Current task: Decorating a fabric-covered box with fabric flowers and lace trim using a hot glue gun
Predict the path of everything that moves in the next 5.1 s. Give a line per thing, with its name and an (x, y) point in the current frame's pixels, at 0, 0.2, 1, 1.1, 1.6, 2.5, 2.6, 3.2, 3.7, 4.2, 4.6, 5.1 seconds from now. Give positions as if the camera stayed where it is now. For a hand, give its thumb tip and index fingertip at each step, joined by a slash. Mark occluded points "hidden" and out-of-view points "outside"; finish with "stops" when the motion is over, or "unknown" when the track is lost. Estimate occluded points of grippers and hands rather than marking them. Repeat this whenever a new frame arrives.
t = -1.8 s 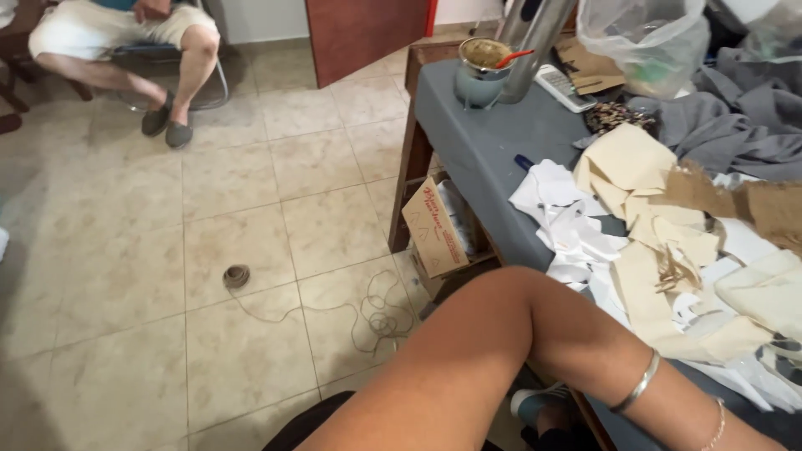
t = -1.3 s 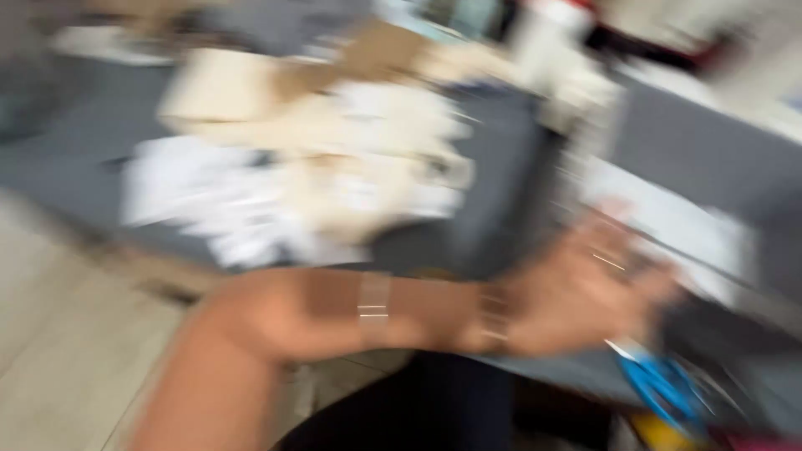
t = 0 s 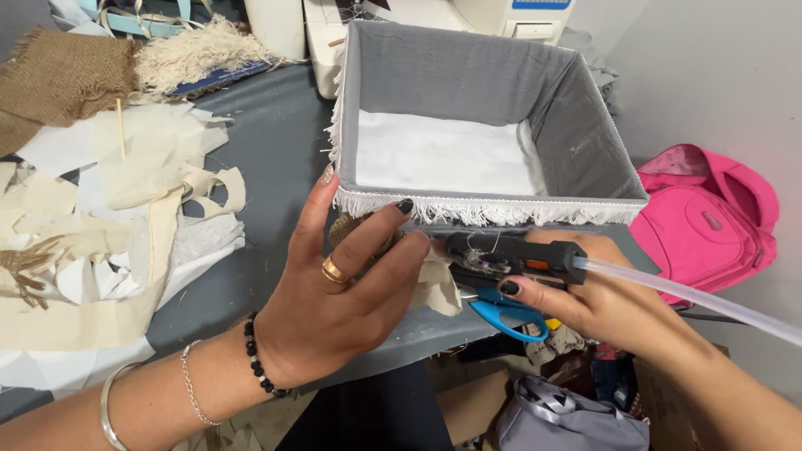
gray fabric-covered box with fringe and flowers: (476, 138) (479, 138) (470, 143) (470, 146) (459, 149) (459, 156) (466, 156) (447, 148) (445, 150) (438, 153) (438, 155) (428, 161)
black hot glue gun: (516, 258) (496, 250) (522, 253) (517, 253) (642, 290) (600, 262) stops
left hand: (415, 258)/(416, 253) (414, 260)/(414, 256) (416, 255)/(415, 244) (419, 251)/(414, 250) (411, 243)/(404, 260) (413, 230)/(411, 233) (413, 232)/(420, 223) (396, 232)/(405, 230) (392, 220)/(397, 222) (383, 217)/(395, 214) (406, 250)/(395, 205) (310, 249)/(333, 179)
right hand: (511, 281)/(538, 283) (491, 277)/(528, 280) (513, 281)/(523, 277) (518, 285)/(522, 274) (642, 306)/(644, 269) (530, 244)/(542, 215) (460, 248)/(468, 197) (420, 231)/(423, 197) (413, 216)/(421, 196) (439, 232)/(423, 194) (433, 233)/(418, 199) (405, 237)/(401, 200)

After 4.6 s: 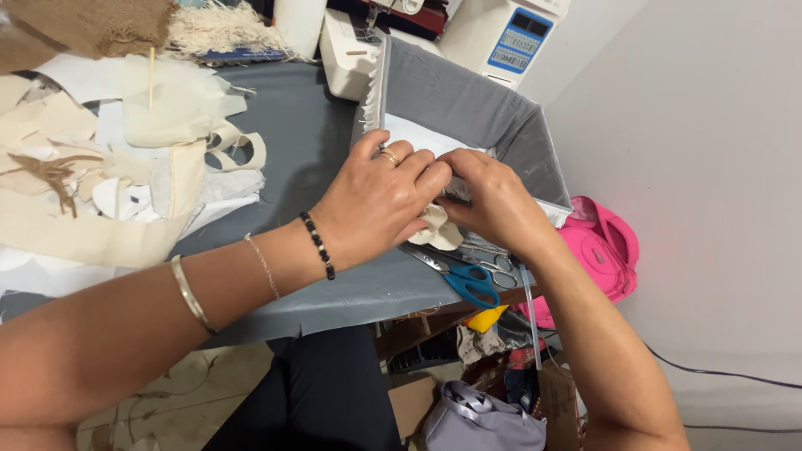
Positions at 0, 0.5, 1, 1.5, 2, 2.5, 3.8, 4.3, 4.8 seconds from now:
gray fabric-covered box with fringe and flowers: (464, 140) (456, 143) (451, 145) (445, 143) (448, 147) (450, 166) (475, 157) (440, 167) (388, 156)
blue-handled scissors: (460, 276) (460, 276) (460, 276) (460, 276) (460, 276) (460, 276) (492, 314) (497, 380) (485, 223)
left hand: (425, 210)/(434, 168) (358, 194)/(399, 139) (353, 203)/(401, 155) (368, 222)/(409, 160) (371, 209)/(409, 162) (337, 212)/(393, 158) (387, 200)/(392, 174) (421, 285)/(413, 257) (360, 286)/(337, 258)
right hand: (444, 201)/(439, 172) (423, 201)/(426, 171) (426, 199)/(424, 170) (420, 203)/(414, 163) (421, 201)/(422, 166) (540, 198)/(533, 184) (520, 348)/(512, 310) (485, 391)/(482, 361) (508, 248)/(487, 224)

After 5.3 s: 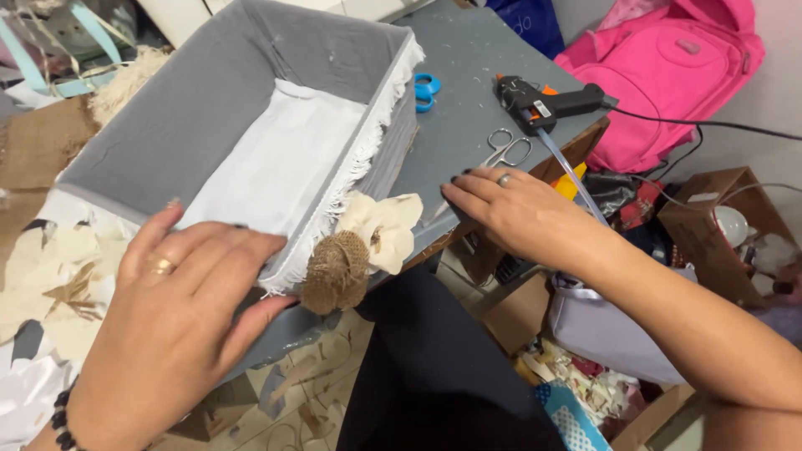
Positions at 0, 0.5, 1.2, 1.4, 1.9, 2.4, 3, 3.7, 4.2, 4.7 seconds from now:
gray fabric-covered box with fringe and flowers: (257, 157) (254, 162) (254, 162) (254, 162) (254, 162) (239, 142) stops
silver metal scissors: (494, 159) (490, 229) (480, 397) (493, 351) (446, 308) (411, 285) (408, 275) stops
left hand: (288, 304)/(272, 252) (484, 428)/(476, 383) (513, 336)/(502, 342) (534, 283)/(521, 278) (400, 217)/(383, 217) (397, 208)/(382, 215) (381, 191)/(369, 212) stops
right hand: (477, 210)/(448, 190) (469, 352)/(460, 341) (478, 426)/(438, 385) (475, 415)/(449, 393) (439, 346)/(435, 349) (403, 330)/(402, 325) (385, 309)/(397, 316) (383, 306)/(393, 320) (393, 304)/(396, 315) (398, 310)/(403, 316)

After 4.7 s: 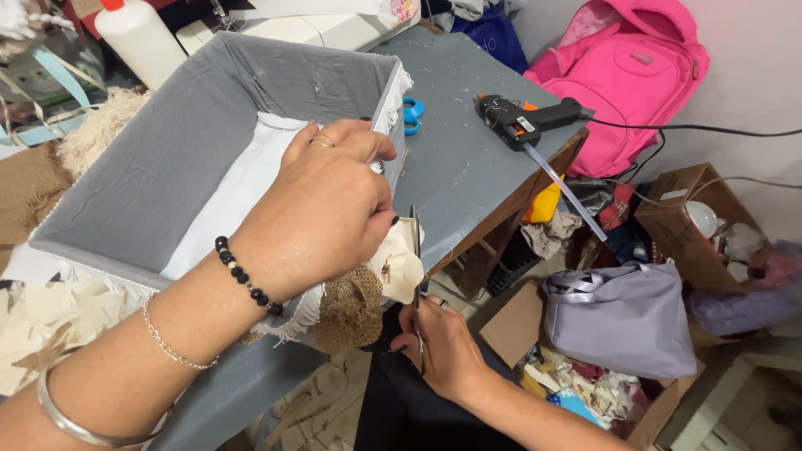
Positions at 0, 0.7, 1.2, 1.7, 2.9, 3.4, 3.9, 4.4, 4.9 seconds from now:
gray fabric-covered box with fringe and flowers: (236, 173) (217, 187) (211, 197) (213, 211) (210, 226) (199, 227) stops
silver metal scissors: (416, 294) (437, 293) (462, 279) (475, 267) (496, 252) (489, 244) stops
left hand: (382, 209)/(374, 230) (388, 209)/(378, 221) (357, 210)/(385, 221) (348, 217)/(384, 223) (369, 244)/(379, 240) (345, 243)/(363, 248) (337, 248)/(356, 255) (338, 240)/(361, 253) (348, 255)/(349, 282)
right hand: (406, 330)/(413, 336) (415, 338)/(440, 326) (444, 328)/(471, 307) (466, 318)/(486, 291) (489, 298)/(508, 259) (493, 291)/(498, 245) (506, 280)/(518, 231) (507, 286)/(510, 232) (504, 280)/(510, 229)

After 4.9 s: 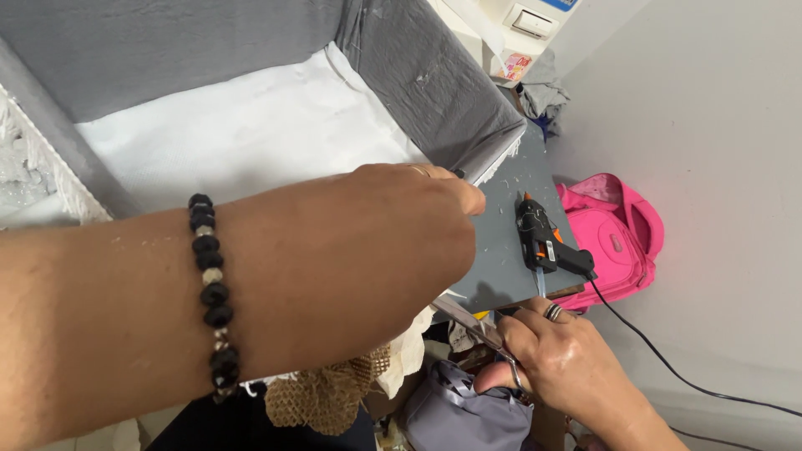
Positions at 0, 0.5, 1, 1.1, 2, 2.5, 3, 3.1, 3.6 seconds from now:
gray fabric-covered box with fringe and flowers: (253, 128) (253, 128) (252, 127) (253, 127) (250, 183) (288, 189) (334, 103) (341, 89) (287, 75)
silver metal scissors: (479, 330) (483, 328) (486, 328) (488, 327) (473, 271) (456, 310) stops
left hand: (388, 281)/(374, 314) (384, 281)/(377, 314) (372, 278)/(362, 324) (374, 285)/(364, 324) (251, 409)/(266, 327) (67, 234)/(143, 191) (177, 87)/(229, 77) (201, 80)/(247, 71) outside
right hand: (479, 384)/(510, 336) (487, 385)/(511, 332) (491, 382)/(526, 332) (492, 381)/(530, 333) (504, 313)/(508, 294) (458, 274)/(481, 228) (460, 198)/(461, 146) (469, 189)/(468, 136) (471, 220)/(486, 231)

